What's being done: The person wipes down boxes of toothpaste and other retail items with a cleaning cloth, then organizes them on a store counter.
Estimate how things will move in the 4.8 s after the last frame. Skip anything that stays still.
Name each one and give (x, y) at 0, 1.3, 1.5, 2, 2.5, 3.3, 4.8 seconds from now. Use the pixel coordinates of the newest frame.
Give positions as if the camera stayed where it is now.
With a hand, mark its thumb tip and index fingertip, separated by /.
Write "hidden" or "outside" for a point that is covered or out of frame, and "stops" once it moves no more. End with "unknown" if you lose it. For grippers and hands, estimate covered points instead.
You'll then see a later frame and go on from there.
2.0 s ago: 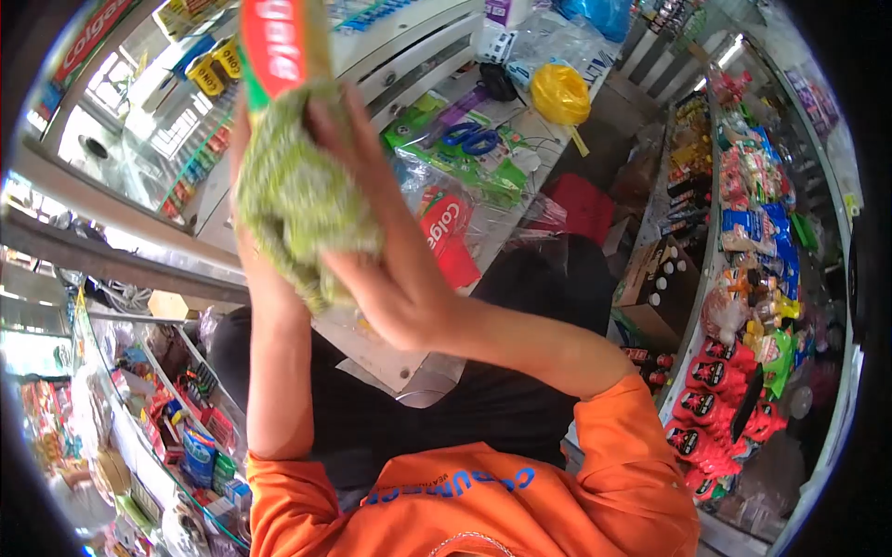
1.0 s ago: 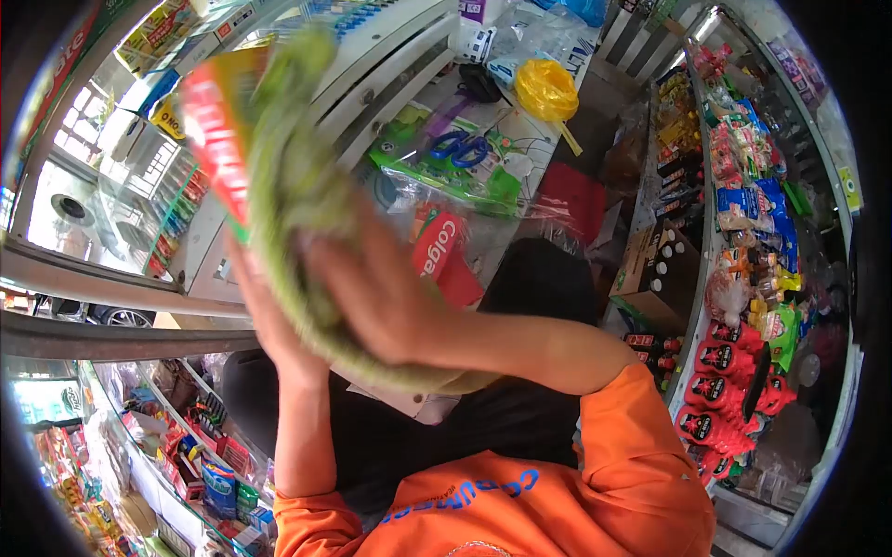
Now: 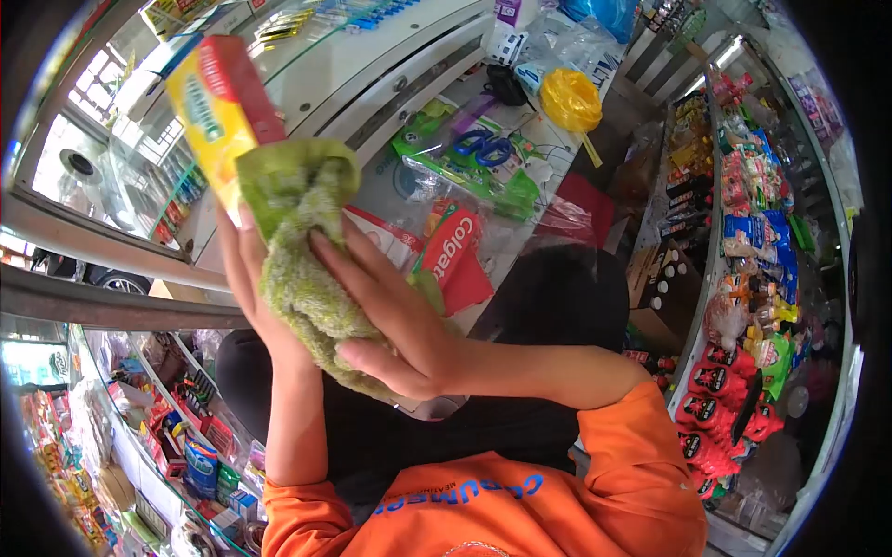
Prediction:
green cleaning cloth: (307, 258) (304, 253) (250, 321) (363, 202) (434, 195) (460, 205) (385, 230)
red and yellow Colgate box: (234, 139) (281, 186) (175, 182) (333, 187) (386, 188) (371, 191) (153, 372)
left hand: (261, 220)/(239, 181) (287, 273)/(273, 169) (170, 248)/(172, 179) (340, 274)/(299, 174) (360, 230)/(378, 182) (374, 242)/(326, 178) (240, 274)/(127, 287)
right hand: (344, 337)/(325, 228) (332, 231)/(335, 133) (273, 372)/(267, 247) (357, 243)/(373, 130) (421, 197)/(450, 83) (477, 148)/(499, 108) (433, 181)/(395, 118)

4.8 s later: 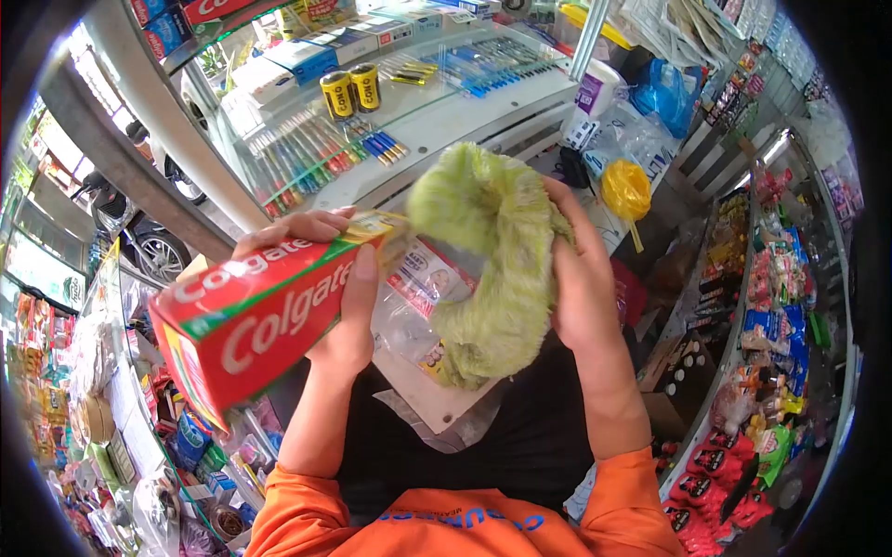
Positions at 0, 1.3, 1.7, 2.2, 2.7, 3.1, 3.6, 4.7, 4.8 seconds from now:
green cleaning cloth: (495, 258) (392, 328) (392, 328) (392, 328) (392, 328) (465, 321) (551, 239) (498, 300) (491, 296)
red and yellow Colgate box: (272, 306) outside outside hidden hidden hidden hidden hidden hidden
red and yellow Colgate box: (438, 362) (438, 362) (438, 362) (438, 362) (438, 362) (438, 362) (485, 321) (439, 199) (434, 189)
left hand: (378, 258)/(285, 229) (466, 277)/(463, 230) (457, 274)/(462, 239) (442, 266)/(450, 238) (398, 241)/(406, 221) (400, 321)/(391, 315) (464, 355)/(452, 325) (427, 277)/(406, 183) (440, 253)/(405, 172)
right hand: (524, 235)/(506, 183) outside outside outside (425, 27)/(438, 10) (452, 312)/(465, 256) (587, 204)/(579, 196) (496, 317)/(497, 242) (482, 319)/(504, 227)

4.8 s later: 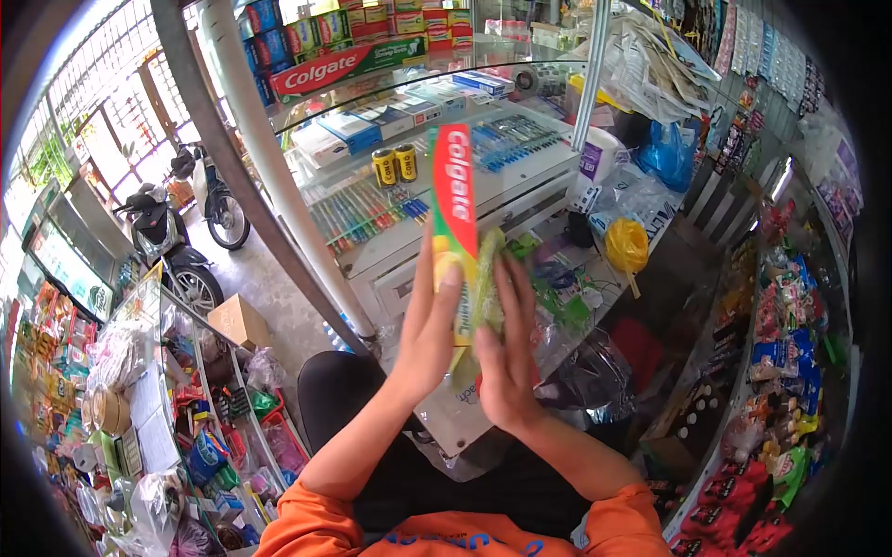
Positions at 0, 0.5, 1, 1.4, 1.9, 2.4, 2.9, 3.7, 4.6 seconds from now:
green cleaning cloth: (485, 292) (464, 307) (437, 268) (442, 310) (447, 348) (496, 309) (513, 286) (468, 265) (483, 339)
red and yellow Colgate box: (454, 237) (434, 237) (477, 269) (443, 237) (439, 255) (408, 256) (476, 304) (481, 335) (461, 272)
left hand: (457, 277)/(436, 226) (430, 287)/(412, 237) (456, 320)/(446, 266) (430, 289)/(417, 241) (418, 284)/(411, 246) (400, 273)/(406, 250) (481, 340)/(457, 285) (483, 377)/(462, 324) (491, 286)/(483, 275)
right hand: (484, 322)/(501, 262) (468, 320)/(474, 255) (512, 288)/(507, 217) (464, 322)/(479, 248) (442, 368)/(454, 305) (455, 358)/(462, 297) (521, 265)/(508, 222) (485, 279)/(485, 267) (525, 272)/(502, 275)

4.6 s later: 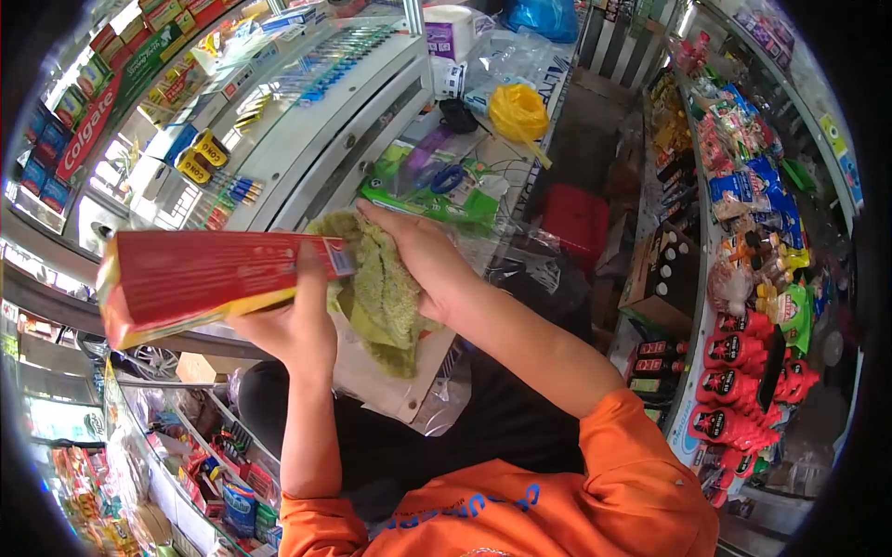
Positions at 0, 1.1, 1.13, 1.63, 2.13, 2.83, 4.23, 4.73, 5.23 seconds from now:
red and yellow Colgate box: (223, 283) outside outside hidden hidden outside outside outside outside
left hand: (315, 251)/(299, 242) (258, 235)/(198, 181) (259, 239)/(200, 185) (242, 254)/(214, 200) (220, 260)/(215, 205) (239, 244)/(244, 201) (237, 242)/(255, 209) (237, 247)/(256, 218) (233, 243)/(250, 217)
right hand: (367, 204)/(345, 220) outside outside unknown

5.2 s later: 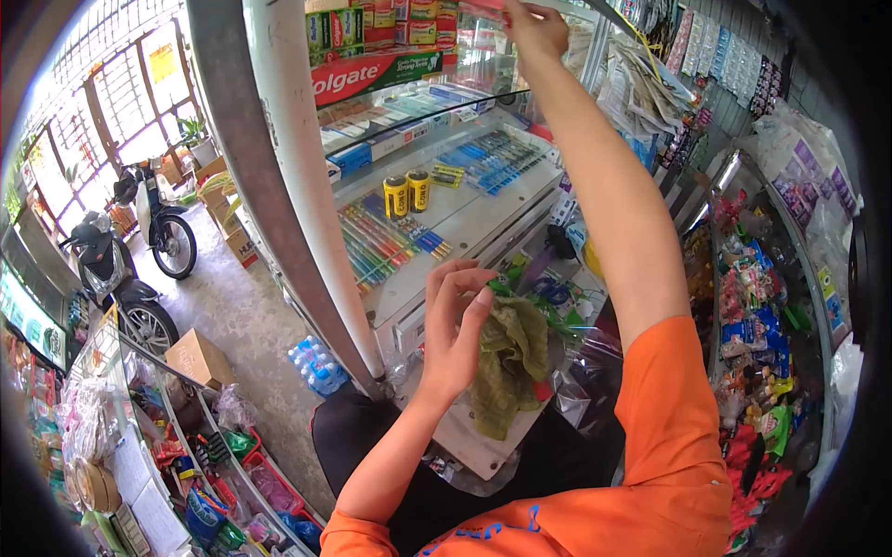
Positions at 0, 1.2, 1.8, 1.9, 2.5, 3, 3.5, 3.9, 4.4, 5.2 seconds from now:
red and yellow Colgate box: (484, 7) hidden hidden hidden (481, 35) (488, 51) (488, 50) (487, 49) (487, 47) (498, 40)
left hand: (483, 293)/(489, 277) (492, 299)/(498, 283) stops
right hand: outside/(522, 8) (441, 8)/outside outside outside (503, 13)/(523, 34) (498, 59)/(524, 48) (467, 8)/(478, 12) (473, 16)/(471, 18) (507, 37)/(514, 49) (525, 32)/(536, 51)

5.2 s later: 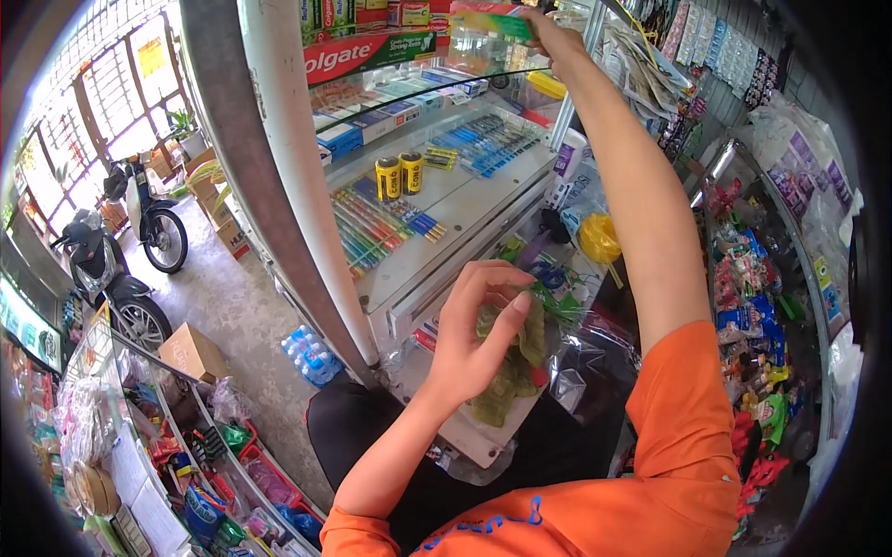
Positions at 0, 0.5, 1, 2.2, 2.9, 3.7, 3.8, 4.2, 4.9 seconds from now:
red and yellow Colgate box: (492, 22) (502, 18) (516, 12) hidden hidden hidden hidden hidden hidden
long red and green Colgate box: (367, 53) (367, 53) (367, 53) (388, 52) (511, 42) (480, 33) (473, 32) (499, 35) hidden
left hand: (521, 302)/(525, 281) (522, 299)/(525, 280) (527, 302)/(527, 282) (518, 301)/(521, 283) (504, 301)/(506, 287) (541, 332)/(544, 316) (540, 335)/(544, 321) (539, 323)/(541, 316) (570, 365)/(569, 325)
right hand: (520, 15)/(530, 34) outside outside/(531, 9) (451, 53)/(455, 30) (549, 44)/(556, 41) (524, 26)/(538, 20) (522, 52)/(526, 39) (573, 37)/(576, 21) (573, 227)/(565, 218)

